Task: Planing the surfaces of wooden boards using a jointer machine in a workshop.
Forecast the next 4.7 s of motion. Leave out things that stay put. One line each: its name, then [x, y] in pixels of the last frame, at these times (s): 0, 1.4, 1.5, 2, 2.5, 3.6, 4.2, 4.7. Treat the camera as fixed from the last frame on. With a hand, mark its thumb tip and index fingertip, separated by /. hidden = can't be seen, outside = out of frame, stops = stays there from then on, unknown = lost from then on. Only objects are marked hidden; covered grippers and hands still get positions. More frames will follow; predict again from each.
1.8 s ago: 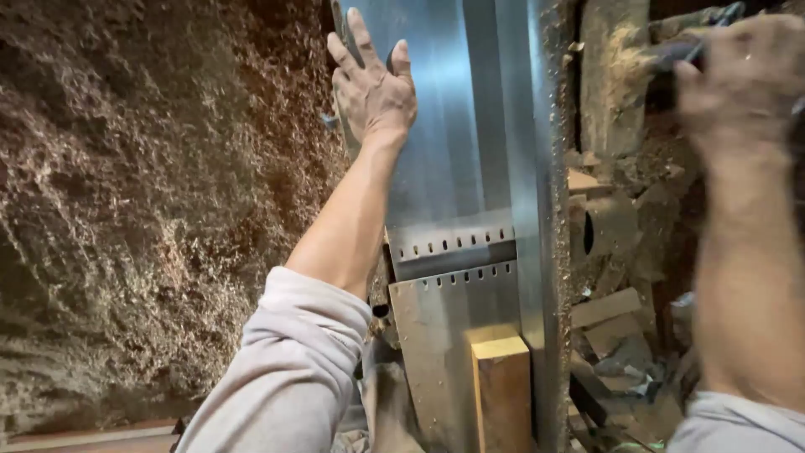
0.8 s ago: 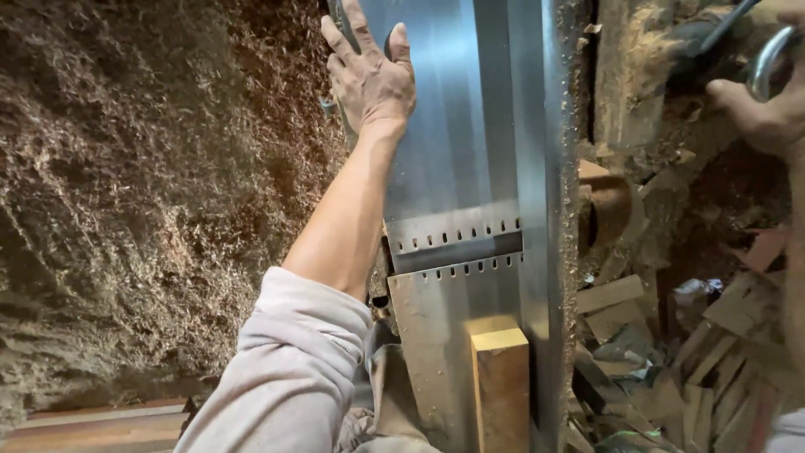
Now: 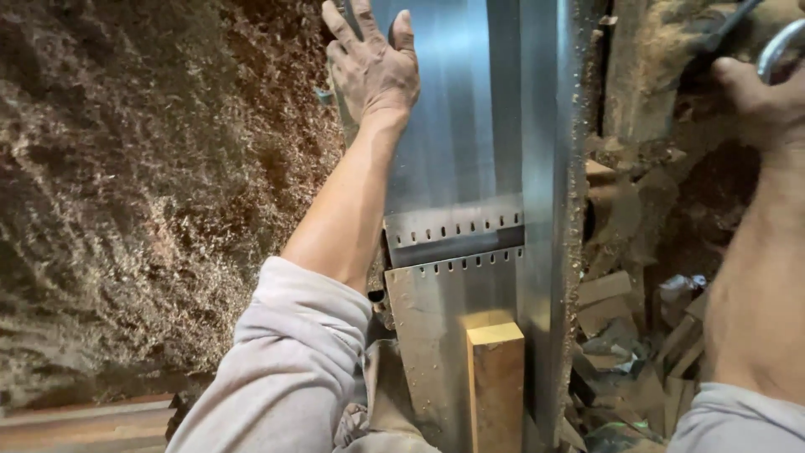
wooden board with yellow end: [497, 396] [497, 396] [497, 396] outside outside outside [507, 447] [504, 429]
left hand: [401, 15]/outside [406, 29]/outside [399, 34]/[344, 2] [257, 345]/[239, 337] [442, 442]/[440, 436] [501, 398]/[513, 376] [499, 377]/[512, 352] [498, 366]/[510, 338]
right hand: [720, 59]/[792, 6] [797, 143]/[796, 166] [682, 295]/[691, 296] outside outside [498, 433]/[506, 425] [494, 420]/[501, 413] [492, 404]/[499, 393]

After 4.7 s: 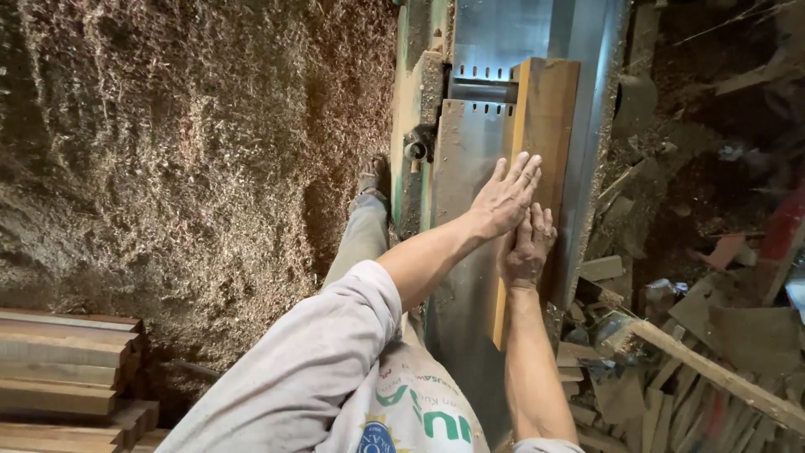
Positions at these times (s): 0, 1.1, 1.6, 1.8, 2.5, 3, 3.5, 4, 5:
wooden board with yellow end: [538, 191] [540, 121] [534, 88] [533, 71] [531, 23] outside outside outside outside
left hand: [520, 205]/[538, 170] [359, 222]/[338, 202] [364, 230]/[345, 220] [363, 225]/[345, 216] [360, 205]/[339, 198] [358, 190]/[338, 183] [357, 175]/[336, 169] [358, 164]/[335, 158] [341, 170]/[323, 171]
right hand: [514, 225]/[524, 207] [515, 164]/[528, 143] [515, 132]/[528, 111] [515, 119]/[529, 97] [520, 62]/[531, 38] [524, 18]/outside outside outside outside

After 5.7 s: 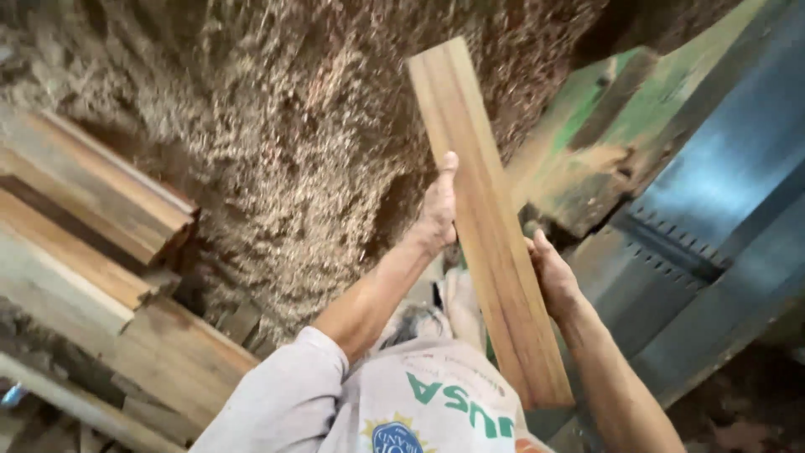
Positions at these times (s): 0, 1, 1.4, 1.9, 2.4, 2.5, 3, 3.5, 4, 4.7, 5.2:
wooden board with yellow end: [488, 226] [374, 334] [370, 331] [419, 365] [441, 398] [441, 399] [439, 379] [455, 346] [491, 389] [487, 408] [488, 408]
left hand: [462, 153]/[468, 164] [352, 351]/[361, 338] [354, 360]/[363, 351] [407, 406]/[405, 367] [424, 448]/[429, 409] [425, 447]/[429, 410] [429, 414]/[433, 394] [454, 367]/[450, 333] [486, 408]/[462, 377] [390, 300]/[381, 293] [376, 304]/[367, 299]
right hand: [541, 233]/[507, 238] [393, 363]/[410, 339] [400, 363]/[408, 348] [445, 389]/[447, 363] [439, 428]/[461, 380] [439, 421]/[457, 384] [463, 391]/[454, 368] [475, 347]/[476, 331] [495, 400]/[516, 394] [456, 409]/[498, 409] [459, 414]/[501, 414]

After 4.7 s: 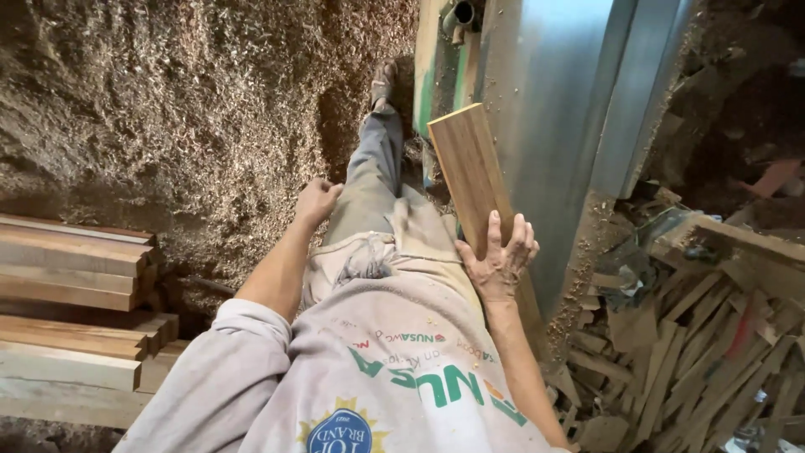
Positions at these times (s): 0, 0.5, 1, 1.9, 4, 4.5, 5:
wooden board with yellow end: [488, 226] [491, 227] [489, 243] [488, 247] [499, 245] [500, 245] [505, 249]
left hand: [348, 189]/[339, 191] [339, 203]/[330, 207] [347, 175]/[334, 175] [353, 168]/[342, 170] unknown
right hand: [456, 242]/[496, 213] [461, 245]/[501, 218] [525, 285]/[544, 285] [684, 246]/[667, 265] [538, 285]/[531, 289] [533, 291]/[533, 295] [549, 295]/[539, 297]

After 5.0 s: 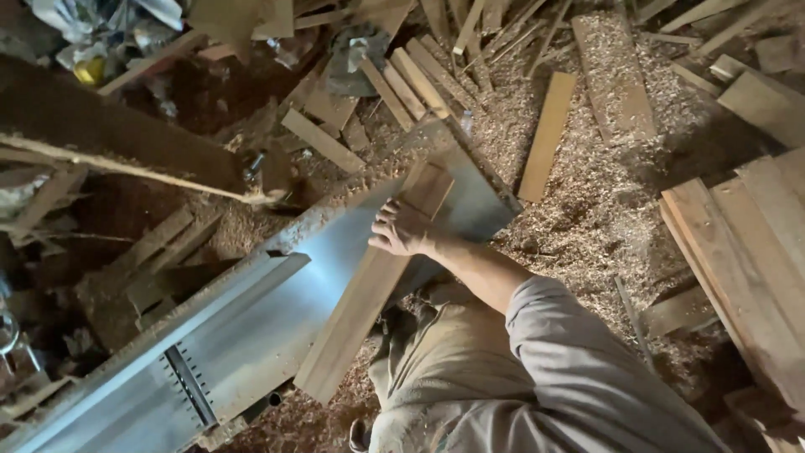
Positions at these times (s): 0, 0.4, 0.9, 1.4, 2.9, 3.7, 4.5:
wooden board with yellow end: [375, 277] [371, 273] [379, 268] [362, 286] [355, 298] stops
left hand: [376, 429]/[382, 427] [375, 415]/[385, 413] outside/[416, 440] [436, 448]/[423, 431] [479, 417]/[429, 408] [474, 413]/[423, 402] [470, 417]/[419, 405]
right hand: [368, 244]/[382, 232] [353, 249]/[370, 238] [365, 258]/[366, 235] [359, 268]/[355, 243] [323, 316]/[325, 307] stops

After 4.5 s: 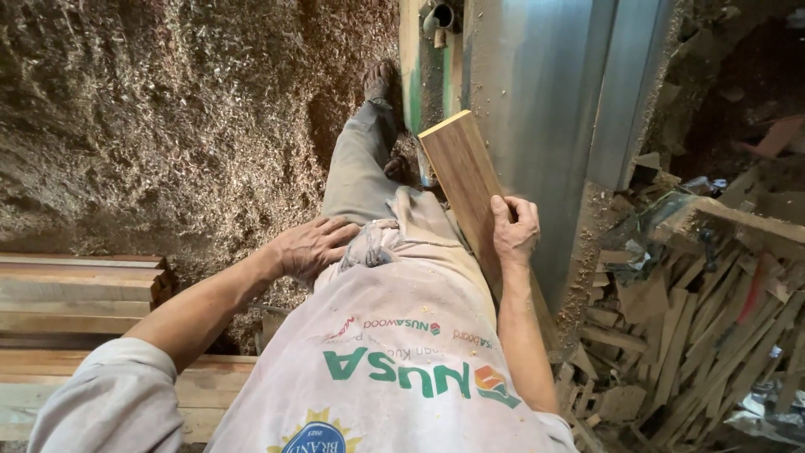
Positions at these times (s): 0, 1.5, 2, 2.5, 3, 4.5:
wooden board with yellow end: [485, 226] [485, 226] [478, 215] [491, 235] [494, 249] [484, 220]
left hand: [324, 292]/[358, 250] [324, 279]/[353, 253] [322, 286]/[360, 255] [334, 286]/[374, 257] [329, 286]/[370, 257] [326, 281]/[360, 254]
right hand: [494, 197]/[505, 202] [491, 203]/[504, 204] [501, 198]/[501, 202] [499, 200]/[502, 206] [489, 206]/[503, 208] [466, 137]/[481, 143]

